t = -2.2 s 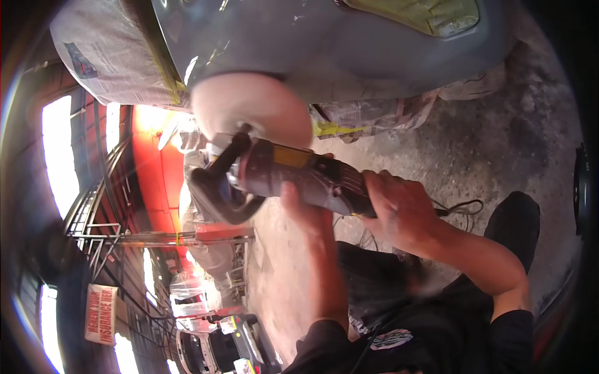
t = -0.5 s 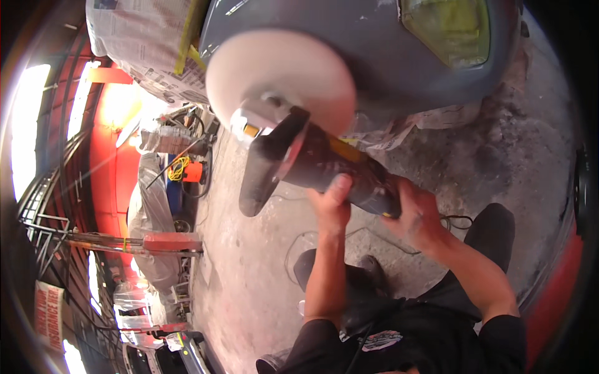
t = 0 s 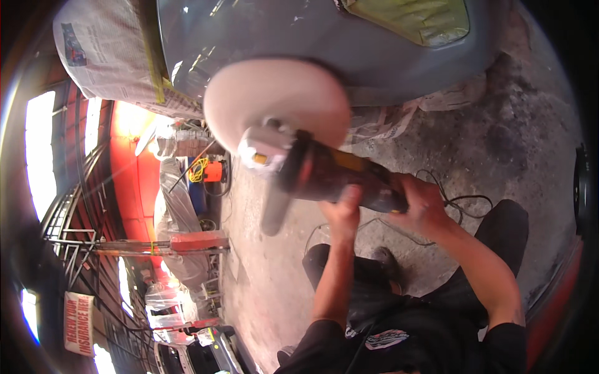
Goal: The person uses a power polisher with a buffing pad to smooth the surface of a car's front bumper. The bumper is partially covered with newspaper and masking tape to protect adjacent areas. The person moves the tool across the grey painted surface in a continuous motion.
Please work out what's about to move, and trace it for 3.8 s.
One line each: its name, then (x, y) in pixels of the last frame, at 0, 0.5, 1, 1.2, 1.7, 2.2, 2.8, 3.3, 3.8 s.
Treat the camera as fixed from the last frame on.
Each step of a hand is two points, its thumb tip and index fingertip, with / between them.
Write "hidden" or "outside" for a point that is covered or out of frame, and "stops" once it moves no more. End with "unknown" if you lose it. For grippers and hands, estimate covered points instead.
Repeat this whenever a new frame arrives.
power polisher with buffing pad: (295, 159) (262, 174) (315, 142) (320, 133) (324, 139) (316, 136) (354, 73) (387, 73) (374, 65)
left hand: (359, 190)/(345, 162) (284, 186)/(285, 164) (393, 177)/(367, 145) (414, 172)/(370, 140) (415, 175)/(393, 152) (421, 176)/(354, 134) (496, 156)/(456, 113) (519, 183)/(471, 131) (512, 149)/(479, 115)
right hand: (388, 208)/(394, 179) (345, 199)/(346, 179) (401, 202)/(405, 171) (401, 198)/(404, 170) (387, 208)/(388, 184) (391, 217)/(391, 191) (485, 223)/(495, 186) (488, 252)/(504, 210) (458, 189)/(460, 157)

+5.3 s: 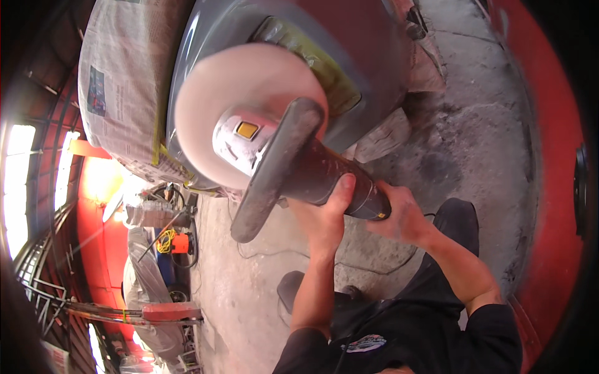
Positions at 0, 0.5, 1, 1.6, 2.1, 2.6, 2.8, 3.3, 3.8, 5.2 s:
power polisher with buffing pad: (276, 154) (254, 195) (259, 196) (268, 203) (266, 215) (256, 214) (254, 208) (249, 200) (250, 194) (224, 201)
left hand: (345, 179)/(314, 157) (312, 206)/(285, 191) (325, 204)/(292, 190) (325, 213)/(292, 199) (305, 222)/(281, 212) (293, 222)/(276, 210) (293, 222)/(273, 202) (269, 219)/(266, 194) (279, 213)/(273, 187) (248, 226)/(239, 197)
right hand: (368, 217)/(368, 193) (342, 237)/(340, 216) (345, 239)/(344, 218) (348, 242)/(347, 222) (343, 247)/(341, 230) (335, 245)/(336, 226) (334, 248)/(337, 225) (339, 253)/(345, 222) (345, 250)/(350, 219) (305, 248)/(308, 226)

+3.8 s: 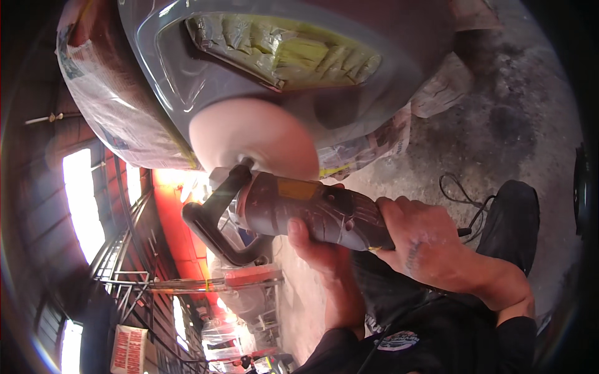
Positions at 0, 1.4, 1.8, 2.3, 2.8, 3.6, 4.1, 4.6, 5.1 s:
power polisher with buffing pad: (270, 199) (254, 200) (250, 211) (251, 198) (294, 192) (305, 199) (273, 210) (273, 189) (239, 187)
left hand: (294, 225)/(301, 181) (276, 227)/(271, 191) (262, 221)/(269, 199) (271, 223)/(263, 193) (340, 218)/(320, 192) (350, 217)/(334, 194) (294, 218)/(295, 201) (306, 219)/(291, 192) (264, 209)/(256, 184)
right hand: (384, 251)/(390, 217) (345, 241)/(348, 218) (327, 229)/(327, 216) (326, 232)/(329, 218) (366, 233)/(370, 210) (372, 226)/(373, 207) (348, 226)/(344, 208) (349, 236)/(351, 210) (333, 236)/(334, 208)

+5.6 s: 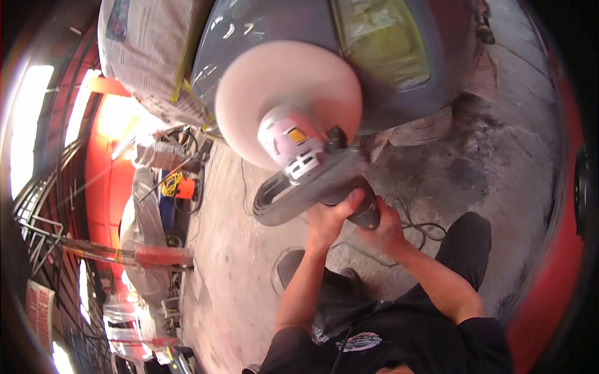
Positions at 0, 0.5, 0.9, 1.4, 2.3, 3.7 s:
power polisher with buffing pad: (307, 157) (300, 179) (374, 181) (302, 187) (318, 177) (351, 170)
left hand: (358, 188)/(337, 168) (347, 197)/(331, 181) (407, 223)/(403, 210) (335, 208)/(330, 194) (343, 203)/(341, 191) (363, 213)/(364, 204)
right hand: (359, 221)/(364, 205) (364, 223)/(367, 202) (392, 250)/(405, 231) (366, 236)/(371, 214) (373, 230)/(377, 209) (364, 219)/(372, 208)

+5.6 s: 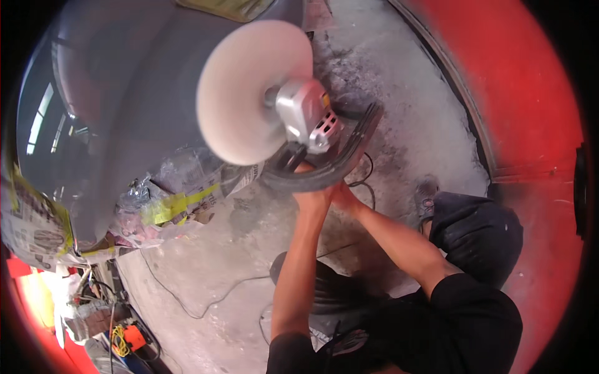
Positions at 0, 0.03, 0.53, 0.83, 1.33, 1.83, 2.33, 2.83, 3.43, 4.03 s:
power polisher with buffing pad: (304, 122) (308, 117) (293, 122) (260, 168) (258, 157) (203, 152) (213, 102) (205, 100) (188, 194) (320, 133)
left hand: (335, 172)/(311, 164) (338, 167)/(311, 157) (344, 144)/(334, 144) (332, 168)/(316, 162) (326, 171)/(302, 162) (285, 187)/(251, 173) (269, 177)/(221, 142) (265, 172)/(230, 143) (274, 220)/(238, 202) (401, 147)/(361, 134)
right hand: (315, 192)/(314, 178) (316, 188)/(315, 174) (321, 187)/(318, 176) (323, 208)/(314, 189) (311, 208)/(305, 191) (253, 248)/(247, 235) (199, 278)/(190, 248) (186, 298)/(170, 262) (256, 281)/(243, 265) (415, 202)/(411, 177)

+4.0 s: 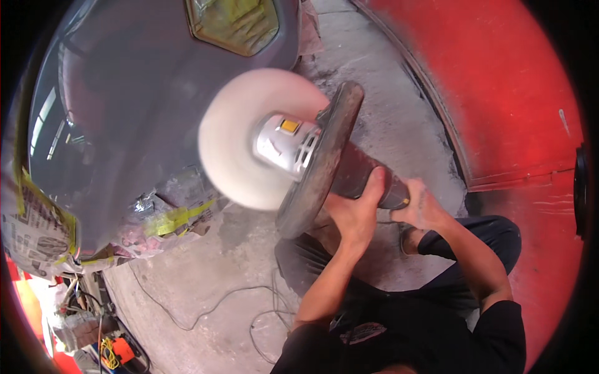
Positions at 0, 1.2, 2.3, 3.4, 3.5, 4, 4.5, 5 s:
power polisher with buffing pad: (309, 154) (344, 103) (197, 229) (210, 227) (214, 214) (216, 200) (203, 120) (133, 230)
left hand: (378, 168)/(345, 156) (406, 139)/(380, 127) (273, 215)/(238, 207) (275, 220)/(253, 212) (282, 214)/(262, 205) (275, 216)/(258, 209) (264, 177)/(242, 162) (198, 230)/(159, 213)
right hand: (393, 214)/(390, 192) (415, 197)/(413, 178) (278, 243)/(272, 225) (274, 241)/(267, 227) (276, 236)/(270, 221) (272, 235)/(268, 216) (254, 226)/(256, 206) (246, 245)/(234, 218)

